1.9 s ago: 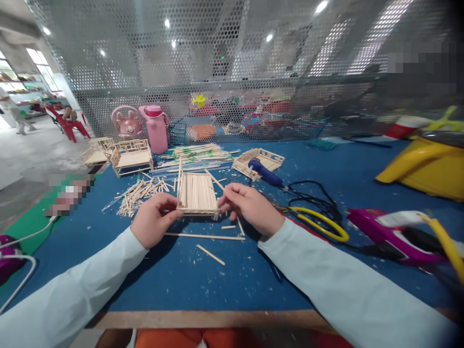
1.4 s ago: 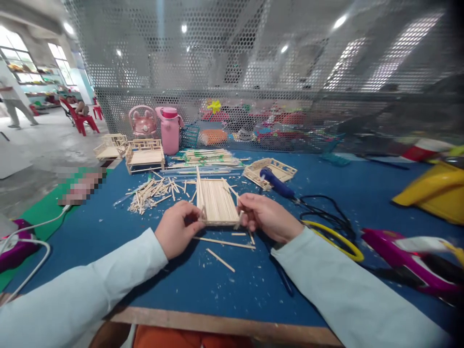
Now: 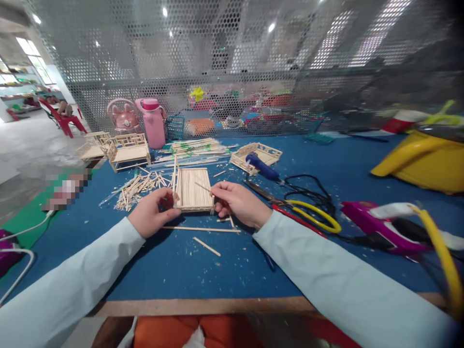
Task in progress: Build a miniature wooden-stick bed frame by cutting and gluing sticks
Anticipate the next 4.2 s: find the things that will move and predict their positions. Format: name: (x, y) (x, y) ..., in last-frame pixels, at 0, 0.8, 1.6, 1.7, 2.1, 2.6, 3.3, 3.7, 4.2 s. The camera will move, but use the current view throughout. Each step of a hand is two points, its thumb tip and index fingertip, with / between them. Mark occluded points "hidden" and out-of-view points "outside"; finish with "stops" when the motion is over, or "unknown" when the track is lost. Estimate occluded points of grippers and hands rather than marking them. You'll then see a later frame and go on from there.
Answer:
short wooden stick: (206, 189) (199, 190) (193, 194) stops
left hand: (177, 212)/(177, 202) (181, 208)/(178, 198) (181, 198)/(179, 195) (181, 196)/(179, 195) (182, 197)/(177, 197) (180, 195)/(179, 196) (178, 195)/(179, 197) (180, 199)/(178, 192) (179, 195)/(178, 199)
right hand: (210, 190)/(213, 195) (221, 191)/(216, 194) (211, 196)/(206, 200) (211, 197)/(206, 199) (211, 195)/(207, 197) (211, 195)/(207, 197) (214, 194)/(209, 195) stops

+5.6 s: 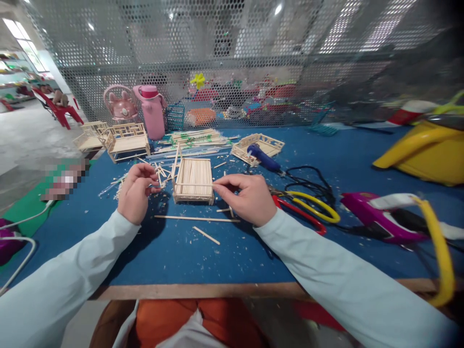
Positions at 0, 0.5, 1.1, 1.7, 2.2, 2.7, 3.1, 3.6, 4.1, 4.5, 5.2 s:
short wooden stick: (196, 185) (198, 177) (236, 221) (225, 213) hidden hidden hidden hidden (221, 200) (230, 229) (216, 195)
scissors with red and yellow handles: (287, 198) (287, 198) (287, 198) (284, 195) (243, 217) (244, 220) (244, 223) (243, 223) (250, 211) (286, 199) (283, 195)
left hand: (154, 181)/(154, 171) (170, 197)/(174, 192) (235, 221)/(234, 238) (227, 204)/(227, 216) (227, 208)/(224, 216) (228, 213)/(225, 217) (226, 216)/(226, 225) (222, 222)/(223, 236) (226, 205)/(226, 205) (227, 227)/(241, 228) (207, 195)/(211, 199)
right hand: (216, 185)/(213, 189) (222, 178)/(218, 180) (244, 226)/(235, 225) (288, 205)/(287, 186) (252, 231)/(231, 204) (249, 235)/(226, 203) (246, 237)/(225, 207) (251, 234)/(229, 217) (249, 228)/(232, 199) (279, 207)/(287, 196) (223, 197)/(220, 199)

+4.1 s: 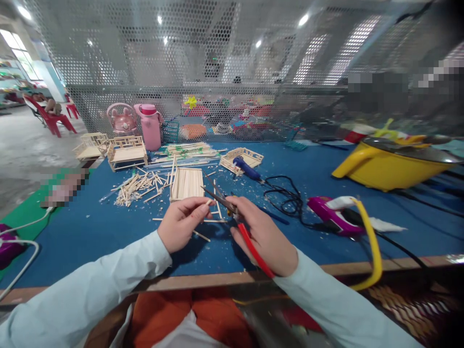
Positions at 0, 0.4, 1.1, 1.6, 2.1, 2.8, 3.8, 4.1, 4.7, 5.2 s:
short wooden stick: (211, 202) (219, 228) (207, 198) (188, 188) stops
scissors with red and yellow handles: (235, 212) (265, 203) (258, 199) stops
left hand: (215, 205)/(215, 207) (216, 226)/(228, 227) (200, 198)/(203, 201) (163, 187)/(166, 179) (179, 193)/(178, 190) (177, 191)/(178, 193) (178, 191)/(178, 193) (177, 191)/(177, 195) (177, 191)/(177, 193) (176, 193)/(176, 190)
right hand: (234, 226)/(220, 202) (259, 210)/(266, 201) (212, 199)/(210, 201) (202, 191)/(199, 194) (202, 192)/(199, 194) (206, 192)/(202, 193) stops

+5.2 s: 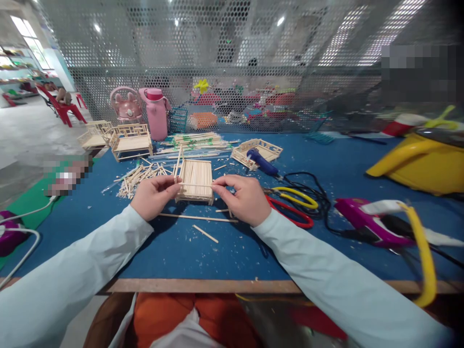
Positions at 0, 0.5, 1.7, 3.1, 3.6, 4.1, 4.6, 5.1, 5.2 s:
short wooden stick: (196, 185) (207, 184) (228, 243) (208, 219) (199, 217) (164, 188) (164, 184) (154, 182) (154, 182)
blue hot glue gun: (262, 162) (262, 162) (260, 158) (261, 169) (260, 168) (259, 168) (258, 156) (226, 142) (223, 142)
left hand: (181, 187)/(181, 184) (193, 194)/(204, 184) (219, 241)/(225, 242) (205, 220)/(210, 221) (202, 219)/(199, 223) (179, 200)/(170, 196) (183, 189)/(177, 186) (177, 179)/(170, 179) (178, 180)/(170, 179)
right hand: (214, 185)/(212, 189) (213, 186)/(211, 189) (255, 160)/(253, 157) (265, 175)/(268, 183) (263, 177)/(271, 188) (263, 177)/(272, 187) (263, 165)/(257, 178) (227, 153)/(233, 158) (223, 153)/(225, 155)

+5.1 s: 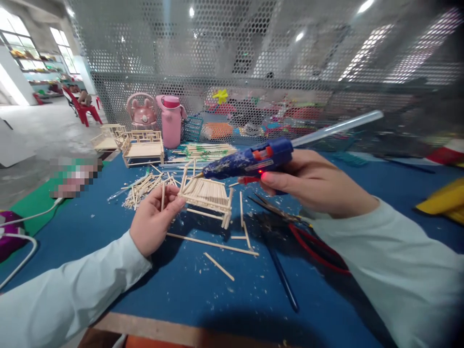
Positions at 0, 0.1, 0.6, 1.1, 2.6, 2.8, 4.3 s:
blue hot glue gun: (250, 160) (247, 160) (245, 157) (245, 158) (243, 160) (262, 149) (288, 186)
left hand: (189, 197)/(180, 194) (190, 198)/(180, 195) (191, 197)/(181, 196) (191, 198)/(182, 196) (192, 200)/(183, 196) (191, 202)/(183, 196) (183, 217)/(173, 214)
right hand: (255, 176)/(260, 181) (251, 176)/(250, 177) (248, 175)/(239, 167) (248, 173)/(242, 171) (248, 173)/(243, 177) (265, 165)/(258, 170) (232, 227)/(248, 230)

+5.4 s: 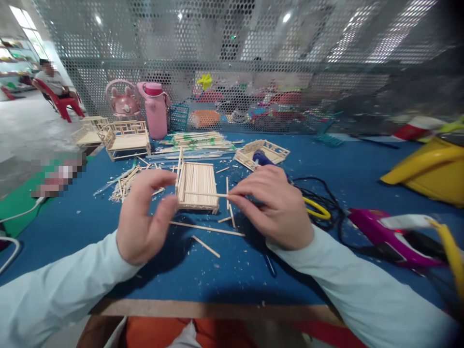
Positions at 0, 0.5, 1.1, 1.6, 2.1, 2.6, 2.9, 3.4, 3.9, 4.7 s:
short wooden stick: (207, 194) (200, 191) stops
left hand: (176, 194)/(179, 178) (169, 194)/(176, 183) (176, 192)/(180, 187) (175, 192)/(178, 187) (178, 194)/(177, 190) (175, 194)/(175, 188) (174, 196)/(174, 190) (177, 195)/(177, 194) (177, 194)/(176, 194) (162, 180)/(161, 191)
right hand: (229, 198)/(229, 202) (220, 192)/(222, 197) (218, 192)/(218, 198) (217, 192)/(218, 199) (217, 193)/(218, 199) (227, 188)/(220, 191) (225, 192)/(224, 197) (221, 193)/(221, 197) (219, 194)/(221, 199) (223, 187)/(222, 192)

